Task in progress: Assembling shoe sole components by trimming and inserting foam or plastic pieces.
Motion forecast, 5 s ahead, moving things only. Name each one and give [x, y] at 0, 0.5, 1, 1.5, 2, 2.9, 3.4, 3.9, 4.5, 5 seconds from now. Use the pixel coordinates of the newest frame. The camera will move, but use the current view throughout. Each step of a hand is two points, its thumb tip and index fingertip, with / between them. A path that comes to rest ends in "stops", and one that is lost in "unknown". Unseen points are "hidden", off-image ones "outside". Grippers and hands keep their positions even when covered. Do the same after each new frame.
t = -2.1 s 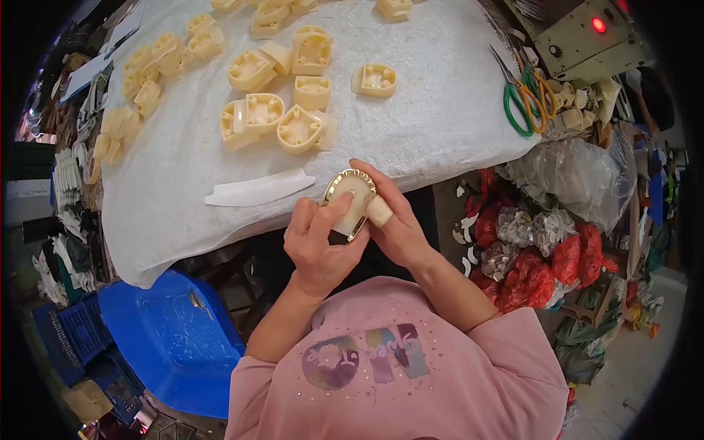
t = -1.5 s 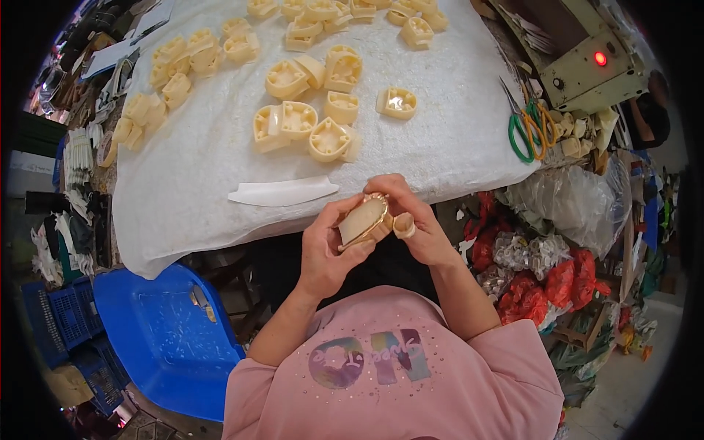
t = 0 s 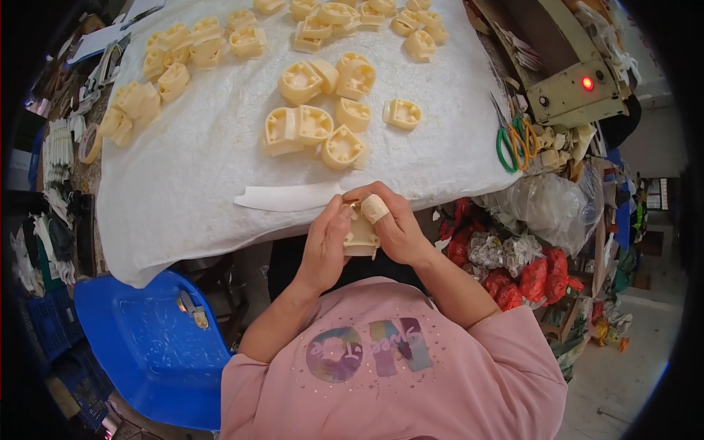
cream shoe heel with gold trim: [360, 232] [383, 236] [379, 264] [378, 266] [387, 256] [386, 262] [388, 272] [388, 271] [387, 267] [384, 271]
left hand: [346, 209]/[359, 215] [363, 243]/[363, 226] [367, 278]/[367, 282] [362, 268]/[359, 273] [374, 266]/[366, 260] [378, 270]/[366, 245] [383, 278]/[372, 256] [380, 277]/[368, 255] [384, 280]/[370, 250] [380, 287]/[359, 267]
right hand: [366, 202]/[346, 199] [389, 199]/[367, 205] [378, 220]/[361, 242] [400, 276]/[387, 253] [415, 272]/[398, 233] [401, 281]/[402, 244] [396, 277]/[400, 259] [397, 285]/[398, 259] [398, 280]/[400, 252] [388, 283]/[402, 268]

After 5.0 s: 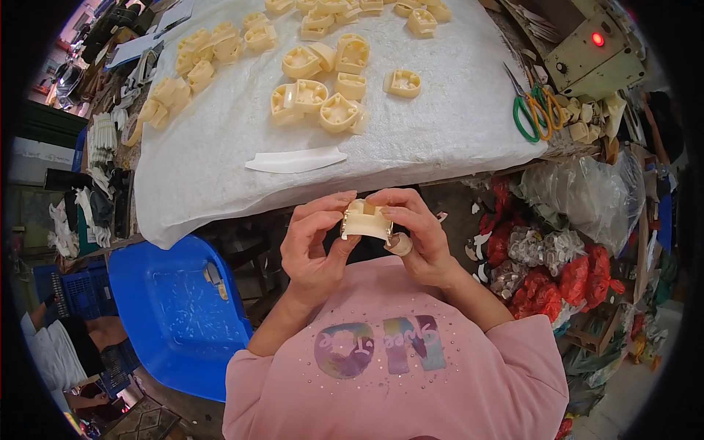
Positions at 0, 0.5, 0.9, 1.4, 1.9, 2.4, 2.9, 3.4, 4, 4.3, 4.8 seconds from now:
cream shoe heel with gold trim: [366, 221] [364, 228] [367, 234] [375, 223] [402, 147] [418, 139] [414, 140] [416, 140] [407, 144] [404, 143] [399, 142]
scissors with green and orange handles: [526, 104] [526, 104] [526, 104] [526, 104] [526, 104] [527, 98] [508, 129] [507, 130] [522, 133] [509, 133] [491, 126]
left hand: [363, 238]/[338, 213] [356, 237]/[343, 212] [365, 240]/[352, 218] [368, 239]/[363, 207] [393, 168]/[391, 157] [403, 160]/[408, 141] [399, 159]/[405, 143] [400, 160]/[406, 144] [391, 161]/[396, 147] stops
right hand: [378, 240]/[381, 215] [378, 245]/[378, 227] [388, 238]/[375, 225] [391, 234]/[390, 216] [503, 136]/[513, 117] [516, 112]/[530, 96] [496, 146]/[504, 107] [493, 140]/[498, 111] [528, 147]/[522, 116] [508, 145]/[503, 117] [487, 137]/[478, 114]

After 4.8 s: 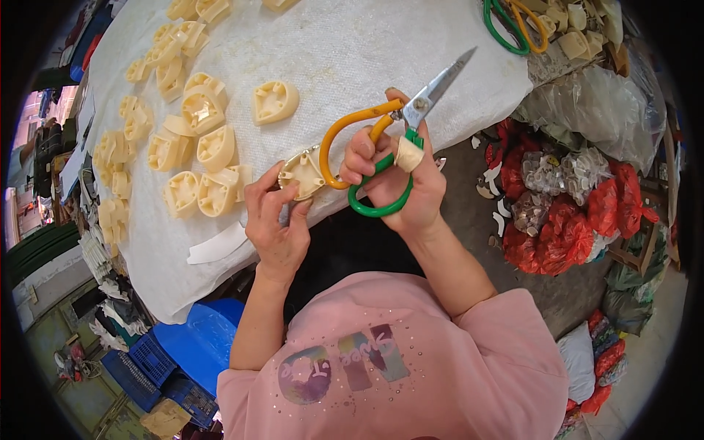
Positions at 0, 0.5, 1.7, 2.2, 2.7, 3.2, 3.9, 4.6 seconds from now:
cream shoe heel with gold trim: [304, 174] [307, 173] [312, 171] [316, 163] [272, 230] [271, 230] [251, 321] [246, 327]
scissors with green and orange handles: [398, 126] [403, 88] [338, 96] [403, 76] [425, 38] [414, 42] [439, 62] [439, 62]
left hand: [301, 197]/[293, 189] [302, 201]/[295, 191] [313, 197]/[301, 187] [316, 191]/[303, 181] [272, 266]/[264, 245] [275, 263]/[264, 243] [249, 320]/[245, 318] [230, 298]/[227, 289]
right hand: [404, 138]/[389, 91] [401, 101]/[390, 47] [326, 116]/[316, 60] [386, 102]/[392, 39] [411, 76]/[419, 27] [403, 81]/[412, 31] [354, 102]/[330, 74] [271, 225]/[239, 233]

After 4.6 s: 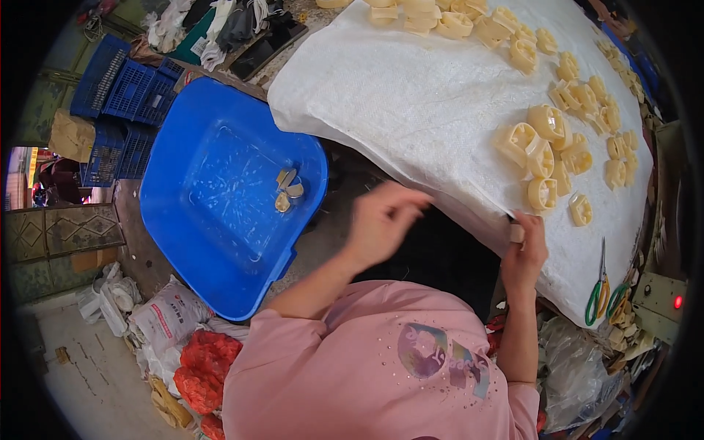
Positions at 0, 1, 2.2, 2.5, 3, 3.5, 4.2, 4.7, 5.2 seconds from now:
curved white wrapping strip: [473, 196] [508, 206] [530, 226] [531, 229] [532, 235] [535, 237] [528, 247] [535, 241] [512, 248]
plain cream plastic shoe heel: [580, 209] [585, 232] [543, 267] [541, 267] [546, 265] [546, 263] [531, 259] [534, 253] [518, 259]
left hand: [412, 205]/[423, 199] [506, 194]/[519, 193] [525, 222]/[539, 223] [528, 226]/[540, 223] [530, 235]/[541, 224] [522, 226]/[527, 216] [519, 250]/[520, 239] [516, 262]/[524, 235] [505, 235]/[504, 239]
right hand: [515, 236]/[510, 213] [573, 237]/[595, 220] [537, 268]/[563, 266] [538, 266]/[564, 266] [539, 264]/[568, 261] [535, 276]/[560, 266] [520, 280]/[529, 268] [522, 273]/[532, 257] [510, 281]/[520, 265]

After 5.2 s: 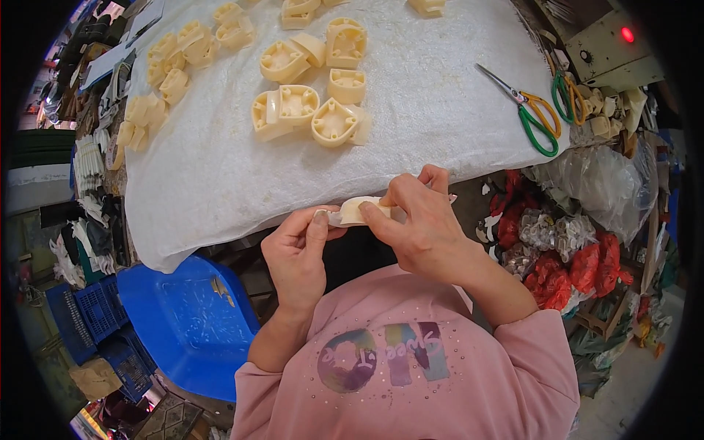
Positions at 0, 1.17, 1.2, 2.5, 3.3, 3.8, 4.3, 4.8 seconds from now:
curved white wrapping strip: [345, 209] [350, 219] [350, 219] [355, 237] [358, 223] [348, 180] [377, 211] [381, 214]
plain cream plastic shoe heel: [363, 211] [365, 228] [365, 228] [376, 244] [382, 231] [333, 210] [372, 230] [382, 225]
left hand: [322, 212]/[333, 208] [351, 233]/[376, 207] [353, 234]/[375, 208] [359, 233]/[351, 246] [367, 230]/[357, 224] [335, 226]/[327, 228] [362, 248]/[365, 241] [378, 251]/[383, 245]
right hand: [388, 229]/[369, 215] [386, 242]/[366, 234] [386, 243]/[365, 235] [395, 236]/[376, 238] [394, 228]/[369, 223] [392, 236]/[407, 199] [421, 205]/[404, 203] [417, 216]/[397, 214]

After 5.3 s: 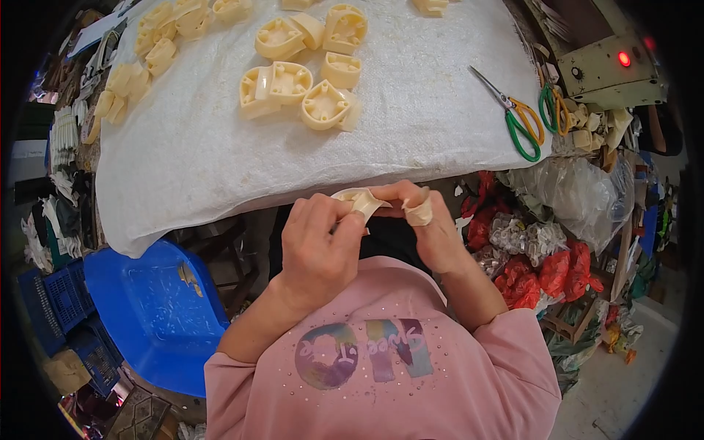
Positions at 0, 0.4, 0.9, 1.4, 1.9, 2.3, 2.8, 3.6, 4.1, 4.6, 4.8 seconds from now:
curved white wrapping strip: [362, 194] [354, 191] [337, 193] [363, 204] [358, 198] [360, 209] [368, 208] [372, 210] [377, 213] [374, 206] [371, 211]
plain cream plastic shoe heel: [356, 203] [351, 203] [340, 202] [364, 221] [358, 215] [353, 209] [360, 209] [357, 215] [363, 219] [361, 216] [366, 213]
left hand: [348, 223]/[356, 219] [346, 218]/[347, 217] [344, 222]/[349, 217] [361, 237]/[353, 237] [357, 231]/[351, 231] [347, 217]/[340, 209] [355, 216]/[348, 210] [350, 210]/[346, 200] [354, 214]/[352, 206] [353, 211]/[348, 205] [359, 221]/[354, 216]
right hand: [402, 196]/[370, 188] [384, 204]/[368, 188] [381, 212]/[362, 197] [376, 222]/[357, 180] [365, 220]/[346, 175] [383, 207]/[378, 189] [385, 199]/[384, 188] [380, 200]/[369, 193] [376, 195]/[372, 190] [392, 175]/[375, 154] [379, 196]/[364, 161]

